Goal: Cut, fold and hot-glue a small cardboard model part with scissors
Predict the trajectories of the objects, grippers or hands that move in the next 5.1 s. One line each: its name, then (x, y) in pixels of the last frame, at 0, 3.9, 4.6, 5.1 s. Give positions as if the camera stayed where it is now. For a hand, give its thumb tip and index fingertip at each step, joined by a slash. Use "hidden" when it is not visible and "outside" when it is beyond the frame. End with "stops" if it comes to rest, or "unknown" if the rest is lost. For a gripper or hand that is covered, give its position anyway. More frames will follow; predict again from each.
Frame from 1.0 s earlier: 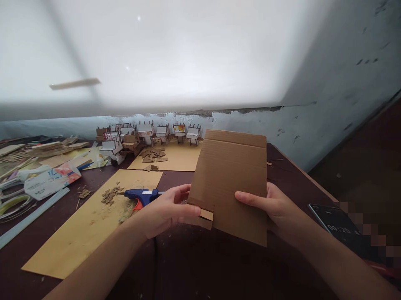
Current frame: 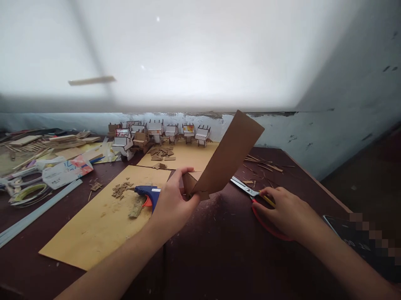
cardboard sheet printed TianQuan: (227, 154) (236, 163) (230, 140) (227, 138)
small open cardboard box: (193, 185) (193, 206) stops
scissors with red and yellow handles: (258, 200) (245, 221) (235, 220) (231, 223)
left hand: (204, 193)/(195, 171) (213, 184)/(206, 178) (206, 165)/(206, 158) (204, 166)/(203, 158)
right hand: (255, 200)/(259, 198) (231, 202)/(236, 229) (223, 214)/(239, 246) (217, 221)/(235, 247)

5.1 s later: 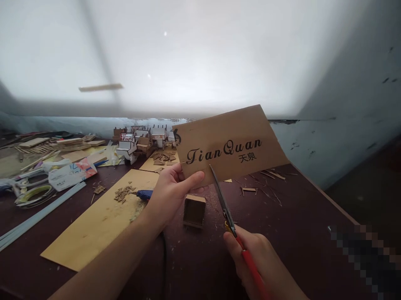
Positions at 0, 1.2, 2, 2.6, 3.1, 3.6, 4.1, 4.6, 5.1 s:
cardboard sheet printed TianQuan: (229, 146) (238, 144) (235, 149) (232, 148) (228, 148) (159, 102) (193, 113) (193, 131) (200, 137)
left hand: (207, 172)/(205, 164) (208, 173)/(210, 170) (208, 174)/(209, 171) (200, 166)/(203, 159) (184, 153)/(191, 146) (167, 148)/(158, 143) (188, 156)/(184, 151) (205, 172)/(199, 162) (207, 173)/(204, 167)
right hand: (219, 229)/(237, 257) (221, 234)/(231, 255) (218, 231)/(234, 253) (216, 238)/(234, 256) (214, 236)/(235, 254) (230, 232)/(234, 253) (224, 233)/(234, 267) (225, 230)/(243, 258) (222, 228)/(238, 254)

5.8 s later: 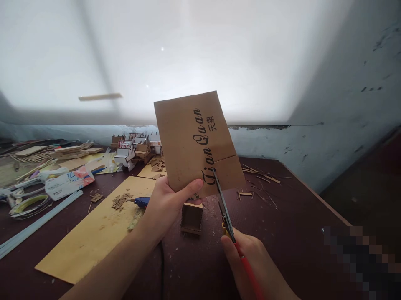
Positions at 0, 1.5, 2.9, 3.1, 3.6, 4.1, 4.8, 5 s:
cardboard sheet printed TianQuan: (197, 145) (198, 143) (200, 141) (199, 139) (202, 143) (191, 135) (165, 132) (182, 137)
scissors with red and yellow handles: (231, 231) (228, 230) (230, 230) (230, 230) (229, 231) (228, 233) (240, 224) (245, 210)
left hand: (202, 181)/(202, 175) (202, 180)/(201, 176) (204, 185)/(204, 178) (203, 185)/(204, 179) (205, 185)/(205, 180) (202, 181)/(201, 175) (186, 167)/(184, 161) (195, 174)/(192, 171)
right hand: (218, 231)/(227, 257) (217, 232)/(232, 258) (221, 236)/(227, 264) (221, 237)/(226, 264) (218, 237)/(231, 263) (215, 237)/(233, 261) (223, 225)/(246, 242) (236, 208)/(250, 221)

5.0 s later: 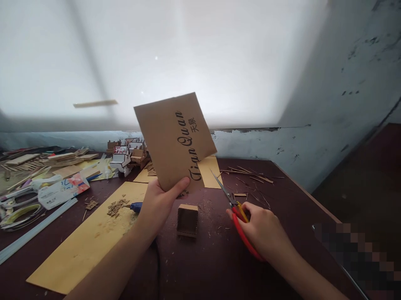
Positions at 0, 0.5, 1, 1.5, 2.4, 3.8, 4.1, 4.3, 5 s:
cardboard sheet printed TianQuan: (175, 142) (221, 178) (177, 165) (179, 174) stops
small open cardboard box: (187, 220) (187, 220) (187, 220) (193, 223) (203, 228) (213, 222) (213, 223) (213, 225) (213, 211)
scissors with red and yellow handles: (238, 211) (247, 206) stops
small cardboard rectangle: hidden hidden (222, 220) (221, 220) (217, 219) (217, 212) (218, 212) (216, 214) (216, 225)
left hand: (188, 177)/(186, 174) (218, 204)/(211, 192) (183, 177)/(176, 173) (223, 220)/(226, 224) (216, 236)/(213, 228) (216, 242)/(219, 205) (216, 215)/(220, 208) (216, 217)/(219, 208) (216, 216)/(215, 197)
right hand: (230, 209)/(244, 221) (223, 223)/(222, 200) (223, 212)/(221, 213) (227, 214)/(216, 211) (217, 220)/(206, 218) (224, 215)/(220, 206) (225, 211)/(220, 204) (224, 213)/(219, 207) (224, 215)/(221, 199)

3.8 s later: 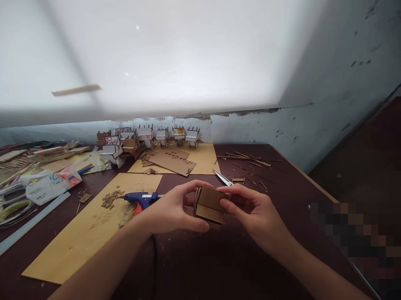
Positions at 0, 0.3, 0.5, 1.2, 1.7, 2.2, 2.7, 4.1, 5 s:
small open cardboard box: (208, 208) (209, 210) (208, 211) (208, 198) (204, 191) (206, 188) (211, 193) (207, 197) (202, 195)
small cardboard rectangle: (212, 198) (213, 198) (211, 200) (211, 211) (207, 205) (210, 206) (214, 213) (217, 216) (217, 197)
left hand: (211, 228)/(215, 191) (211, 202)/(216, 194) (211, 203)/(214, 194) (211, 203)/(211, 183) (207, 198)/(205, 179) (210, 202)/(207, 179) (216, 209)/(217, 184) (215, 219)/(220, 185) (201, 207)/(218, 195)
right hand: (220, 201)/(216, 192) (221, 197)/(216, 190) (219, 199)/(215, 193) (220, 201)/(217, 185) (219, 206)/(216, 184) (221, 204)/(216, 181) (223, 202)/(217, 181) (218, 203)/(219, 200) (227, 203)/(227, 206)

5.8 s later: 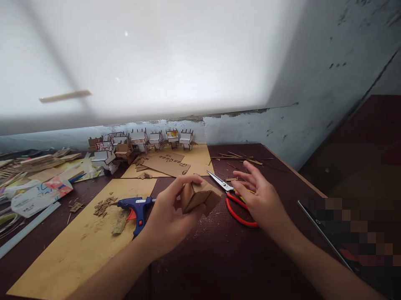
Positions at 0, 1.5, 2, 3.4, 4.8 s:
small open cardboard box: (195, 197) (200, 205) (201, 203) (198, 207) (203, 201)
small cardboard rectangle: (212, 200) (218, 207) (219, 211) (216, 219) (181, 201)
left hand: (202, 206)/(201, 183) (213, 229)/(209, 188) (215, 223)/(209, 188) (212, 224)/(209, 195) (176, 195)/(181, 187)
right hand: (233, 177)/(238, 163) (210, 205)/(207, 196) (212, 203)/(209, 199) (209, 209)/(205, 207) (210, 216)/(206, 193)

